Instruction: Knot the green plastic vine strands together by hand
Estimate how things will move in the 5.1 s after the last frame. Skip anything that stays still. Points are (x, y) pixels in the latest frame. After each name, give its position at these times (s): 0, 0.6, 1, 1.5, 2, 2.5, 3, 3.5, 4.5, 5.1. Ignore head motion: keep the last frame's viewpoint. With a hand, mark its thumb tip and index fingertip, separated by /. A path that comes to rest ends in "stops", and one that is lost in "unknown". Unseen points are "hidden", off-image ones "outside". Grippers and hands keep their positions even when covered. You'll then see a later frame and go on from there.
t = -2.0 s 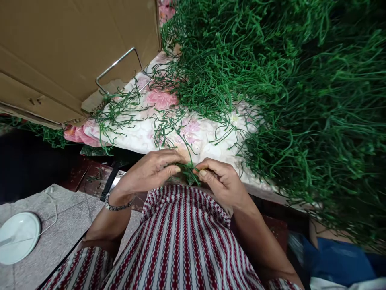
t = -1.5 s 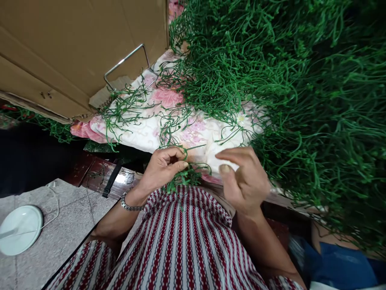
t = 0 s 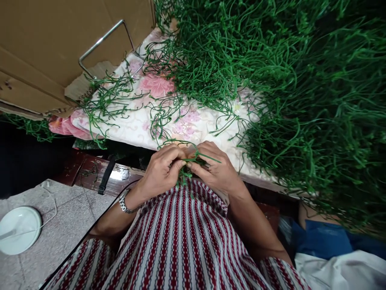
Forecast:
bunch of green plastic vine strands: (188, 168) (188, 167) (189, 167) (187, 165) (188, 165) (187, 167) (187, 173) (179, 184) (178, 161) (183, 162)
left hand: (184, 159)/(185, 163) (186, 162)/(184, 167) (185, 162)/(188, 164) (183, 160)/(183, 162) (182, 160)/(186, 162) (186, 165)/(187, 169) (183, 170)/(179, 180) (184, 182)/(181, 189) (181, 146)/(180, 152) (183, 151)/(177, 155)
right hand: (189, 163)/(188, 161) (187, 167)/(187, 164) (194, 169)/(189, 160) (186, 163)/(185, 165) (188, 164)/(191, 168) (189, 169)/(190, 170) (198, 177)/(185, 174) (188, 183)/(191, 191) (269, 154)/(256, 155) (195, 164)/(188, 160)

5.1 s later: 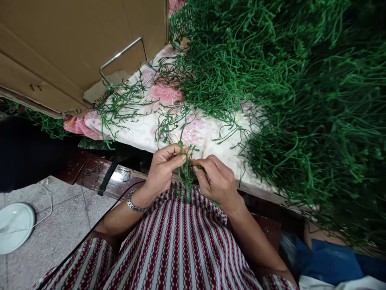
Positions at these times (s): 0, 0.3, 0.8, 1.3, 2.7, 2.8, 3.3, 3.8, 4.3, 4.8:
bunch of green plastic vine strands: (187, 166) (188, 168) (189, 169) (198, 178) (188, 189) (188, 183) (194, 183) (194, 204) (195, 222) (192, 193)
left hand: (188, 156)/(182, 159) (190, 154)/(183, 157) (198, 156)/(189, 158) (202, 174)/(206, 165) (190, 172)/(191, 172) (188, 169)/(189, 171) (193, 178)/(192, 184) (188, 193)/(178, 203) (191, 215)/(182, 225) (187, 184)/(185, 192)
right hand: (198, 169)/(192, 165) (222, 169)/(222, 161) (191, 172)/(192, 166) (200, 173)/(197, 170) (190, 190)/(189, 162) (201, 182)/(201, 160) (194, 183)/(194, 180) (195, 200)/(202, 203) (199, 222)/(203, 225) (193, 194)/(197, 189)

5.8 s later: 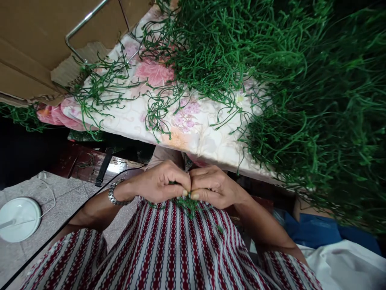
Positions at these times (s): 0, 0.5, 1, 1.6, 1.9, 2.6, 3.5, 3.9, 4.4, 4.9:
bunch of green plastic vine strands: (188, 202) (186, 184) (188, 183) (195, 176) (190, 165) (196, 175) (187, 175) (189, 175) (191, 174) (192, 172)
left hand: (189, 190)/(185, 199) (187, 170)/(184, 178) (184, 175)/(181, 184) (183, 166)/(182, 172) (183, 160)/(181, 167) (188, 173)/(201, 162) (188, 159)/(189, 165) (190, 166)/(189, 170) (191, 165)/(189, 169) (188, 161)/(188, 166)
right hand: (190, 197)/(196, 199) (191, 173)/(190, 173) (191, 178)/(192, 182) (256, 152)/(244, 159) (331, 137)/(318, 143) (204, 177)/(208, 176) (205, 182)/(190, 179) (207, 170)/(198, 160) (204, 171)/(202, 164) (203, 172)/(203, 169)

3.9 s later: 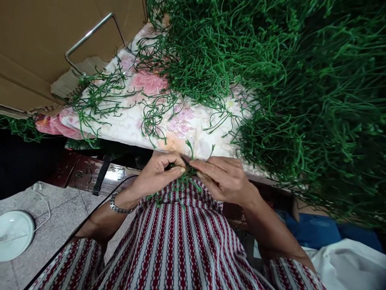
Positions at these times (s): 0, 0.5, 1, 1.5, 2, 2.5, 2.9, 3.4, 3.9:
bunch of green plastic vine strands: (185, 177) (186, 176) (187, 174) (188, 172) (184, 186) (179, 185) (184, 177) (186, 181) (186, 176)
left hand: (185, 169)/(184, 173) (185, 168)/(184, 172) (182, 164)/(183, 169) (182, 167)/(185, 167) (188, 177)/(186, 186) (184, 176)/(191, 182) (186, 170)/(183, 172) (180, 175)/(185, 176) (186, 178)/(190, 172)
right hand: (201, 172)/(192, 163) (198, 173)/(196, 166) (198, 174)/(197, 171) (195, 166)/(191, 157) (191, 179)/(190, 178) (195, 178)/(191, 177) (195, 166)/(193, 170) (187, 180)/(188, 178) (188, 177)/(189, 179)

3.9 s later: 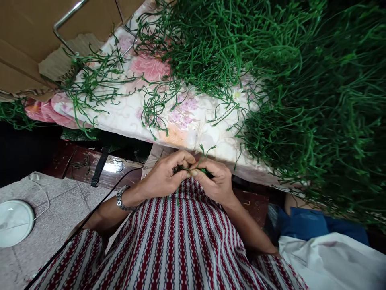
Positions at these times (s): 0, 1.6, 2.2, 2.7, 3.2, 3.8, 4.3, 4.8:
bunch of green plastic vine strands: (189, 170) (185, 181) (183, 193) (164, 189) (173, 191) (193, 181) (203, 161) (199, 164)
left hand: (188, 172)/(193, 165) (194, 169)/(192, 174) (193, 189)/(189, 198) (187, 169)/(187, 175) (192, 170)/(189, 174) (204, 155)/(206, 155) (204, 154)/(202, 151) (199, 161)/(202, 165)
right hand: (191, 171)/(192, 173) (197, 180)/(188, 173) (195, 190)/(202, 197) (347, 181)/(306, 175) (371, 133)/outside (321, 151)/(314, 136) (208, 159)/(205, 156) (198, 168)/(203, 164)

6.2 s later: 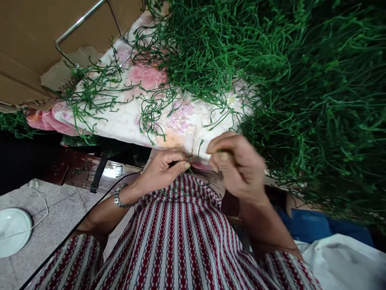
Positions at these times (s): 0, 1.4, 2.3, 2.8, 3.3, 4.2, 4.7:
bunch of green plastic vine strands: (184, 174) (181, 166) (186, 165) (195, 166) (199, 154) (206, 161) (209, 150)
left hand: (192, 162)/(187, 173) (184, 151)/(182, 157) (193, 165)/(189, 162) (205, 172)/(186, 174) (210, 148)/(200, 154) (214, 148)/(205, 158) (211, 127)/(216, 141)
right hand: (216, 156)/(208, 153) (176, 167)/(181, 153) (192, 168)/(190, 169) (200, 170)/(205, 178) (209, 154)/(207, 156) (218, 169)/(209, 174) (225, 149)/(220, 154)

